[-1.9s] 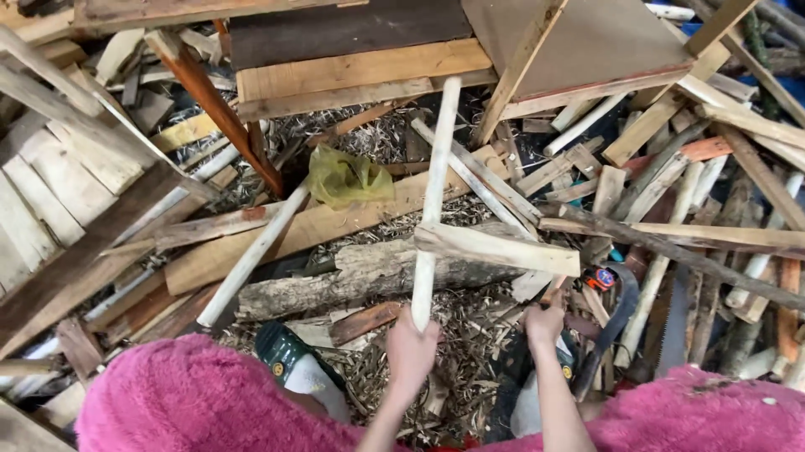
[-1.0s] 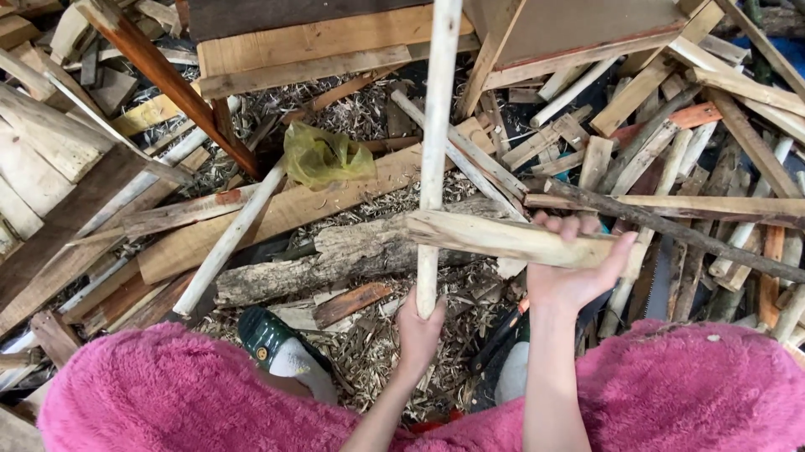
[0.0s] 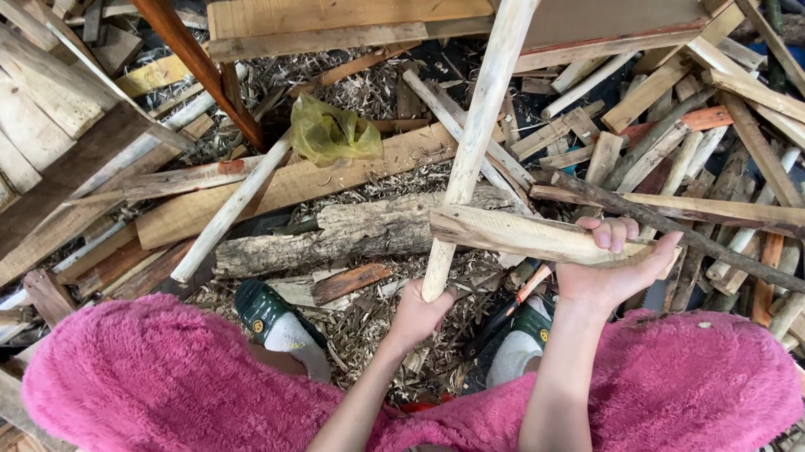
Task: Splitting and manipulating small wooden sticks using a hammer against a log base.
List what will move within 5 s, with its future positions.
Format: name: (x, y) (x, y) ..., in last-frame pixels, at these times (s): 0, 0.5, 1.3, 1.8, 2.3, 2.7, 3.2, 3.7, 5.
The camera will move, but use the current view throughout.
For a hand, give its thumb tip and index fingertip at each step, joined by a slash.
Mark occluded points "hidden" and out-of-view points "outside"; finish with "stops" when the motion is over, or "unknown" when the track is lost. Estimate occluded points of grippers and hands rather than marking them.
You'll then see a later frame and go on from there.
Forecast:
pale peeled round stick: (474, 144) (484, 151) (473, 173) (473, 172) (450, 166) (467, 166) (437, 150) (466, 151) (449, 147)
short flat wooden slat: (553, 242) (569, 232) (573, 263) (570, 263) (526, 234) (478, 246) (452, 237) (466, 244) (437, 247)
left hand: (451, 295)/(448, 308) (464, 298)/(466, 300) (448, 283)/(462, 284) (448, 282)/(461, 279) (447, 276)/(438, 248) (432, 282)/(422, 271) (421, 265)/(404, 237) (388, 243)/(427, 270) (407, 251)/(433, 279)
right hand: (683, 240)/(641, 245) (668, 225)/(656, 227) (693, 257)/(681, 264) (686, 259)/(674, 268) (628, 220)/(715, 217) (486, 250)/(488, 224) (456, 270)/(464, 251) (450, 269)/(474, 235) (409, 248)/(455, 214)

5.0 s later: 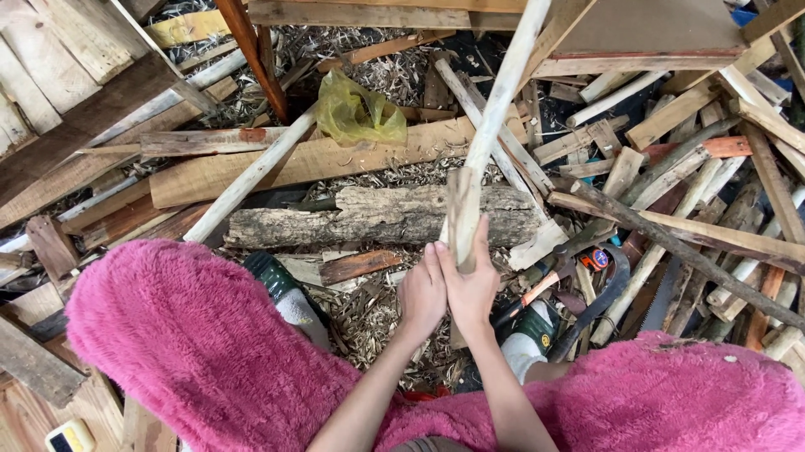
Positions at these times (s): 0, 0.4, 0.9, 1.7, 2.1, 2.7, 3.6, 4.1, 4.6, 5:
pale peeled round stick: (482, 148) (472, 144) (492, 144) (490, 144) (479, 144) (473, 138) (489, 155) (470, 161) (363, 179) (365, 191)
short flat wooden slat: (462, 245) (449, 246) (453, 242) (464, 236) (450, 244) (443, 246) (473, 241) (481, 241) (411, 284) (416, 298)
left hand: (429, 246)/(449, 277) (418, 245)/(427, 275) (406, 236)/(409, 260) (435, 241)/(438, 253) (425, 248)/(432, 261) (416, 243)/(429, 269) (431, 244)/(445, 285) (407, 203)/(428, 233) (384, 92)/(379, 124) (401, 146)/(379, 158)
right hand: (434, 243)/(482, 214) (426, 247)/(466, 213) (439, 253)/(471, 223) (449, 271)/(470, 250) (440, 282)/(459, 262) (438, 289)/(455, 269) (468, 264)/(486, 250) (488, 272)/(498, 249) (426, 280)/(435, 275) (412, 301)/(421, 286)

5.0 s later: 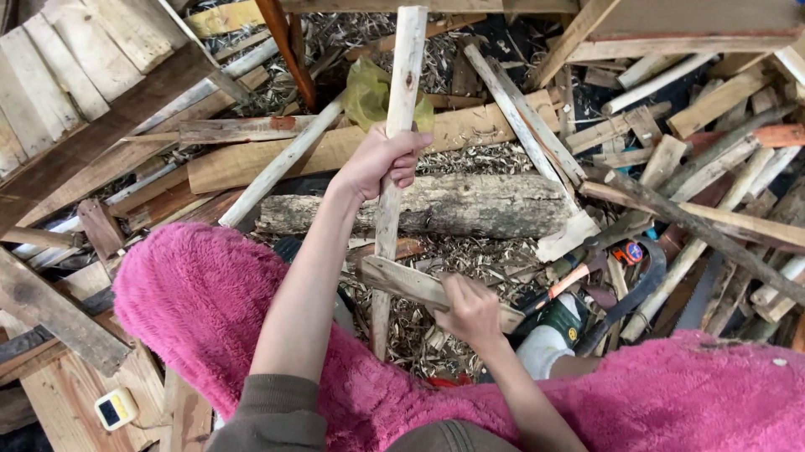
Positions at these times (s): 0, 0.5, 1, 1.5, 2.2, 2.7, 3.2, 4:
pale peeled round stick: (392, 182) (375, 168) (393, 180) (424, 170) (487, 168) (471, 167) (438, 179) (484, 198)
short flat wooden slat: (438, 293) (435, 269) (449, 264) (442, 305) (470, 324) (505, 325) (498, 330) (501, 337)
left hand: (431, 137)/(409, 149) (374, 89)/(376, 106) (344, 118)/(347, 134) (447, 137)/(450, 153) (512, 160)/(506, 158) (509, 166)/(497, 173) (458, 140)/(459, 153) (528, 196)/(540, 164)
right hand: (434, 295)/(443, 280) (447, 291)/(460, 266) (433, 290)/(444, 282) (430, 300)/(448, 253) (455, 323)/(468, 272) (487, 327)/(478, 274) (475, 318)/(494, 261) (482, 336)/(509, 273)

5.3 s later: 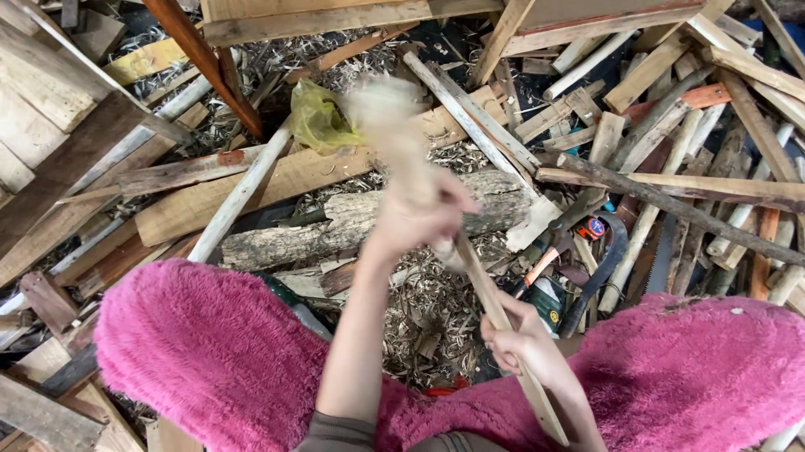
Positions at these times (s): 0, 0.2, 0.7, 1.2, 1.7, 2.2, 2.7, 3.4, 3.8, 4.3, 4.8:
pale peeled round stick: (415, 182) (353, 182) (464, 184) (372, 171) (375, 192) (442, 190) (391, 163) (384, 173) (368, 167) (397, 179) (393, 150)
short flat wooden slat: (506, 333) (497, 337) (491, 338) (472, 311) (462, 304) (500, 316) (500, 305) (508, 305) (485, 302) (473, 247) (425, 222)
left hand: (462, 215)/(467, 206) (356, 147)/(347, 114) (485, 206)/(479, 184) (396, 141)/(415, 157) (349, 136)/(361, 173) (469, 199)/(472, 200) (440, 160)/(430, 191) (443, 193)/(420, 211) (399, 145)/(404, 167) (321, 135)/(338, 149) (433, 108)/(428, 134)
right hand: (491, 342)/(475, 273) (475, 352)/(468, 269) (474, 334)/(459, 284) (461, 329)/(464, 262) (461, 324)/(466, 261) (478, 316)/(460, 271) (481, 311)/(470, 257) (488, 301)/(455, 265) (464, 307)/(463, 241) (456, 252)/(469, 211) (478, 241)/(495, 218)

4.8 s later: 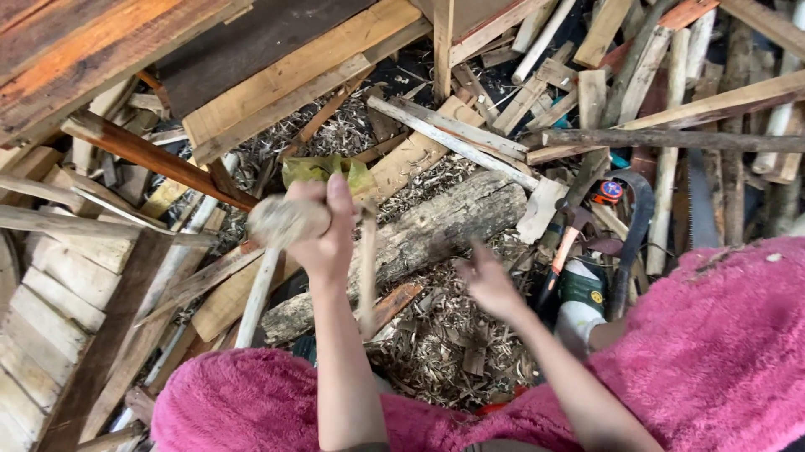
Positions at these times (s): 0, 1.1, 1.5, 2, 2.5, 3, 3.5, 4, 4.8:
pale peeled round stick: (314, 223) (435, 250) (424, 251) (426, 224) (421, 225) (422, 246) (419, 237) (418, 231) (425, 250)
short flat wooden slat: (367, 276) (423, 256) (433, 231) (412, 272) (412, 279) (411, 274) (402, 275) (403, 273) (409, 276)
claw hammer with orange and black handle: (557, 264) (547, 246) (546, 218) (466, 260) (475, 262) (472, 259) (464, 263) (476, 245) (464, 258)
left hand: (336, 174)/(343, 196) (450, 310)/(441, 258) (430, 277)/(418, 268) (458, 289)/(426, 266) (451, 299)/(421, 275) (442, 291)/(418, 276) (445, 300)/(416, 273) (448, 296)/(414, 268) (449, 291)/(422, 274)
right hand: (456, 260)/(470, 230) (546, 239)/(547, 240) (529, 211)/(532, 209) (463, 262)/(465, 226) (467, 257)/(468, 227) (464, 258)/(463, 226) (450, 254)/(452, 214) (470, 233)/(481, 196) (453, 256)/(451, 221)

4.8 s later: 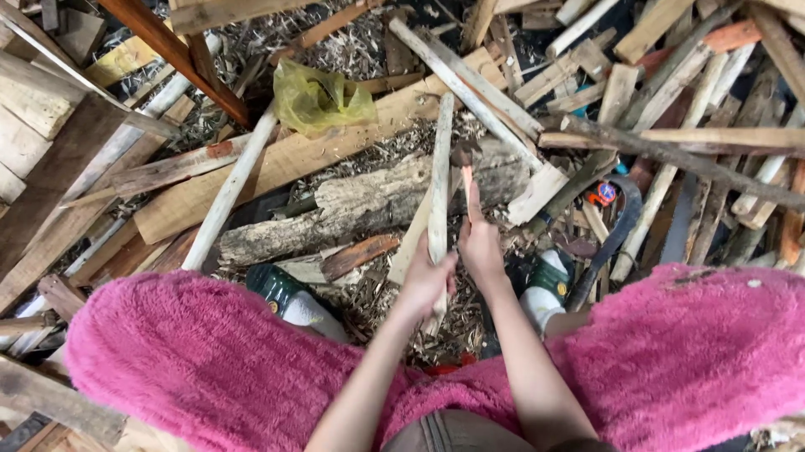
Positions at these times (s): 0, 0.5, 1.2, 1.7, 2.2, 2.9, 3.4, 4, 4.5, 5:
pale peeled round stick: (439, 207) (437, 197) (447, 172) (448, 182) (448, 189) (448, 197) (445, 200) (452, 182) (492, 199) (500, 196)
short flat wooden slat: (416, 230) (428, 216) (426, 213) (418, 216) (413, 214) (425, 226) (424, 229) (471, 176) (532, 182) (542, 218)
claw hammer with orange and black handle: (477, 226) (487, 222) (496, 212) (481, 229) (485, 226) (500, 221) (486, 222) (532, 203) (505, 216) (505, 216)
left hand: (454, 254)/(428, 231) (449, 243)/(438, 234) (453, 245)/(433, 218) (460, 241)/(450, 235) (458, 247)/(449, 240) (457, 262)/(446, 251) (452, 252)/(443, 243) (445, 279)/(454, 268) (449, 316)/(461, 305) (422, 339)/(437, 330)
right hand: (463, 222)/(471, 186) (475, 216)/(489, 179) (489, 210)/(514, 181) (470, 229)/(478, 194) (474, 220)/(479, 196) (493, 206)/(502, 180) (477, 211)/(483, 187) (494, 206)/(510, 177) (513, 185)/(511, 180) (519, 216)/(527, 207)

